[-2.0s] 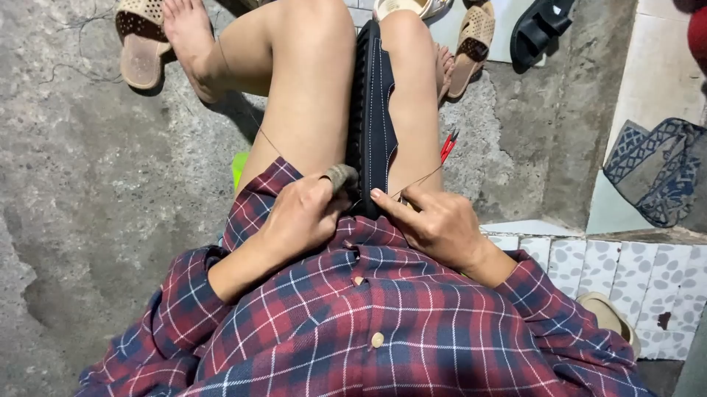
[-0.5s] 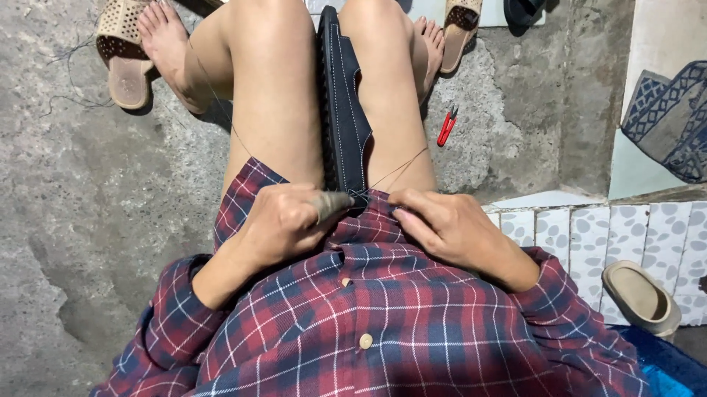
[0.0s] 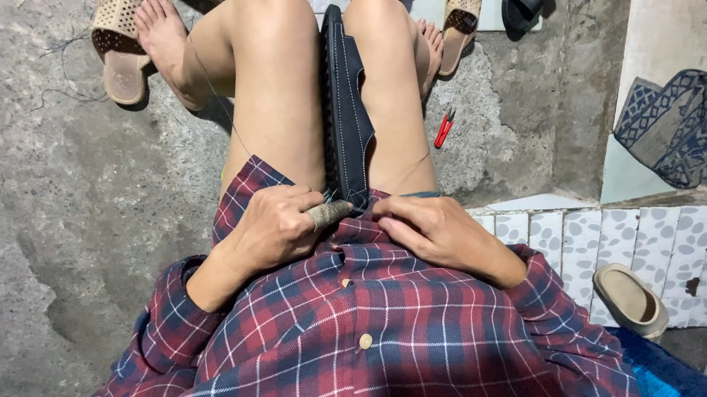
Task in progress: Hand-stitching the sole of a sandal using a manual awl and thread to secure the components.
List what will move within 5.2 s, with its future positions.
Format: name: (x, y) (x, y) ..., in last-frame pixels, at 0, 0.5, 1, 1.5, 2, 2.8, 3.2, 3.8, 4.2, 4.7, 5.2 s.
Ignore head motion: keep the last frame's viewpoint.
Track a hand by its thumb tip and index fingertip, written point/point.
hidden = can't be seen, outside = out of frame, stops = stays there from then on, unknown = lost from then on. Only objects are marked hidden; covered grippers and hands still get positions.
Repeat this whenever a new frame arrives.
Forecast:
wooden-handled awl: (382, 215) (388, 209) (394, 205) (394, 173) (409, 175) (399, 183) (401, 183) (389, 187) (392, 188) (392, 185) (405, 206)
long dark stitching thread: (367, 205) (370, 195) (352, 185) (349, 149) (369, 138) (362, 133) (362, 133) (362, 133) (343, 198) (340, 190) (363, 192)
left hand: (330, 217)/(333, 213) (309, 224)/(294, 226) (300, 109)/(315, 141) outside/(349, 14) outside/(222, 1) (358, 208)/(344, 118) (359, 201)/(343, 116) (330, 191)/(324, 157) (323, 212)/(336, 212) (336, 199)/(328, 184) (311, 165)/(319, 139)
right hand: (385, 220)/(377, 218) (635, 277)/(615, 250) (376, 217)/(371, 210) (370, 198)/(369, 197) (408, 177)/(390, 148) (405, 202)/(367, 175) (394, 200)/(364, 178) (384, 204)/(359, 183) (383, 199)/(360, 187) (387, 198)/(357, 184) (429, 223)/(404, 206)

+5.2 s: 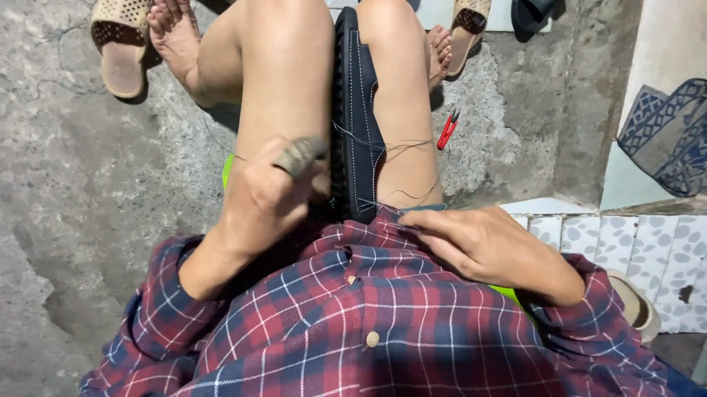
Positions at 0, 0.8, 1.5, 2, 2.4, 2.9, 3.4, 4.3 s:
wooden-handled awl: (404, 221) (400, 217) (403, 225) (538, 185) (407, 207) (404, 179) (408, 191) (415, 193)
long dark stitching thread: (362, 204) (376, 205) (368, 211) (371, 207) (363, 191) (358, 157) (399, 178) (399, 178)
left hand: (310, 178)/(318, 153) (354, 218)/(330, 227) (340, 225)/(331, 231) (308, 212)/(329, 198) (345, 12)/(351, 72) outside/(354, 6) (338, 181)/(333, 105) (360, 215)/(346, 122)
right hand: (428, 239)/(403, 220) (406, 224)/(400, 216) (398, 229)/(384, 226) (506, 194)/(484, 154) (384, 223)/(386, 223) (380, 185)/(381, 183) (408, 208)/(375, 182) (403, 210)/(369, 184)

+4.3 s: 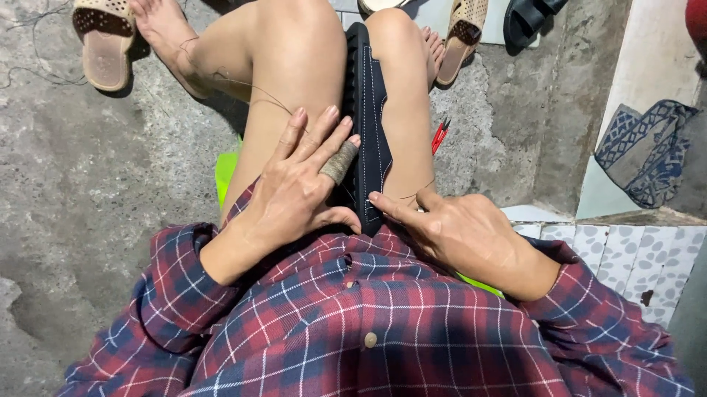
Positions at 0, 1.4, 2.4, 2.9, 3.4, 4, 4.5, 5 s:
wooden-handled awl: (418, 208) (401, 207) (425, 214) (403, 230) (452, 215) (401, 203) (407, 212) (400, 187)
long dark stitching thread: (407, 196) (350, 203) (403, 202) (384, 217) (379, 212) (354, 183) (357, 189) (352, 169)
left hand: (365, 231)/(354, 137) (346, 212)/(337, 204) (374, 217)/(370, 215) (351, 239)/(340, 223) (331, 189)/(341, 206) (313, 56)/(328, 100) (310, 52)/(324, 98) outside/(334, 51)
right hand: (405, 224)/(373, 198) (394, 219)/(368, 203) (424, 223)/(426, 224) (408, 235)/(404, 239) (429, 218)/(430, 183) (379, 218)/(380, 199) (383, 217)/(384, 215) (373, 199)/(378, 201)

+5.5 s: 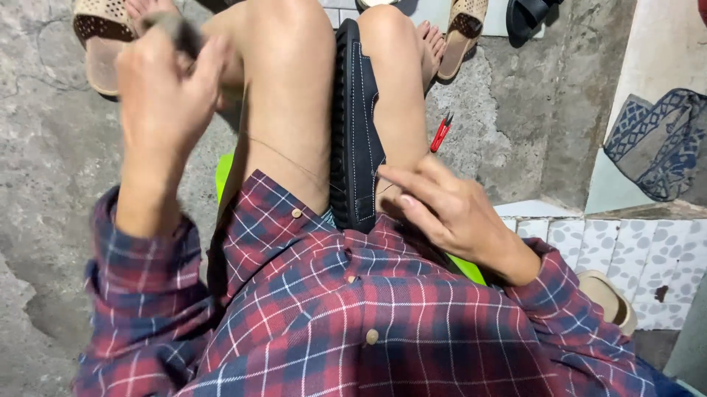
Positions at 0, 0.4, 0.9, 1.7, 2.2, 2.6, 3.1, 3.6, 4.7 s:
wooden-handled awl: (407, 195) (395, 203) (396, 203) (385, 210) (387, 215) (395, 208) (396, 202) stops
long dark stitching thread: (315, 176) (396, 179) (396, 179) (356, 203) (348, 195) (395, 175) (395, 175) (395, 175) (336, 200)
left hand: (221, 28)/(215, 43) (353, 229)/(339, 148) (356, 234)/(338, 148) (339, 219)/(335, 174) (345, 229)/(335, 172) (352, 235)/(332, 155) (351, 234)/(335, 139) (358, 230)/(341, 134) (324, 205)/(324, 198)
right hand: (400, 199)/(380, 170) (397, 216)/(370, 188) (394, 210)/(370, 175) (363, 218)/(363, 195) (372, 228)/(360, 192) (394, 216)/(365, 189) (394, 213)/(359, 185) (390, 214)/(361, 189) (383, 217)/(358, 200)

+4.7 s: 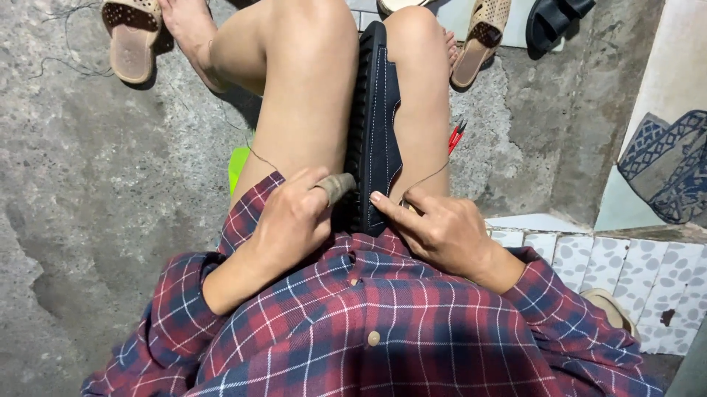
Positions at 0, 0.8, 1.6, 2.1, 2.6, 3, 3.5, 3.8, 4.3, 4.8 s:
wooden-handled awl: (407, 205) (425, 227) (409, 218) (678, 217) (413, 211) (401, 180) (420, 208) (413, 202) (426, 200) (406, 192)
long dark stitching thread: (351, 198) (379, 200) (387, 204) (407, 192) (372, 193) (356, 157) (340, 173) (382, 117) stops
left hand: (339, 203)/(341, 196) (314, 173)/(302, 176) (355, 225)/(344, 225) (322, 232)/(286, 236) (310, 100)/(333, 138) outside/(349, 32) (260, 97)/(249, 114) (360, 217)/(355, 127) (373, 222)/(360, 129) (371, 222)/(357, 129)
right hand: (397, 219)/(373, 200) (435, 236)/(412, 220) (408, 226)/(395, 220) (599, 211)/(598, 214) (390, 216)/(390, 213) (372, 193)/(379, 198) (421, 212)/(391, 183) (413, 210)/(381, 183) (410, 216)/(380, 185) (396, 204)/(374, 182)

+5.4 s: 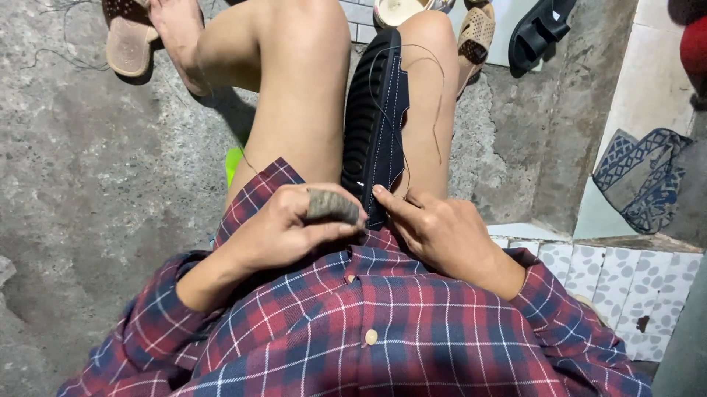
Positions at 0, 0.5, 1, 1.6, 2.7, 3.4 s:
black sandal with white stitching: (376, 128) (377, 124) (379, 119) (383, 117) (388, 118) (388, 114)
wooden-handled awl: (407, 203) (408, 194) (424, 218) (422, 206) (483, 198) (426, 163)
long dark stitching thread: (367, 210) (358, 190) (386, 183) (402, 187) (402, 177) (393, 138)
left hand: (355, 228)/(363, 225) (355, 202)/(345, 188) (304, 128)/(307, 131) (371, 203)/(360, 194) (337, 202)/(340, 209) outside/(397, 8)
right hand: (399, 217)/(374, 196) (397, 210)/(371, 188) (436, 228)/(417, 213) (423, 212)/(409, 207) (465, 204)/(474, 167) (396, 182)/(397, 184)

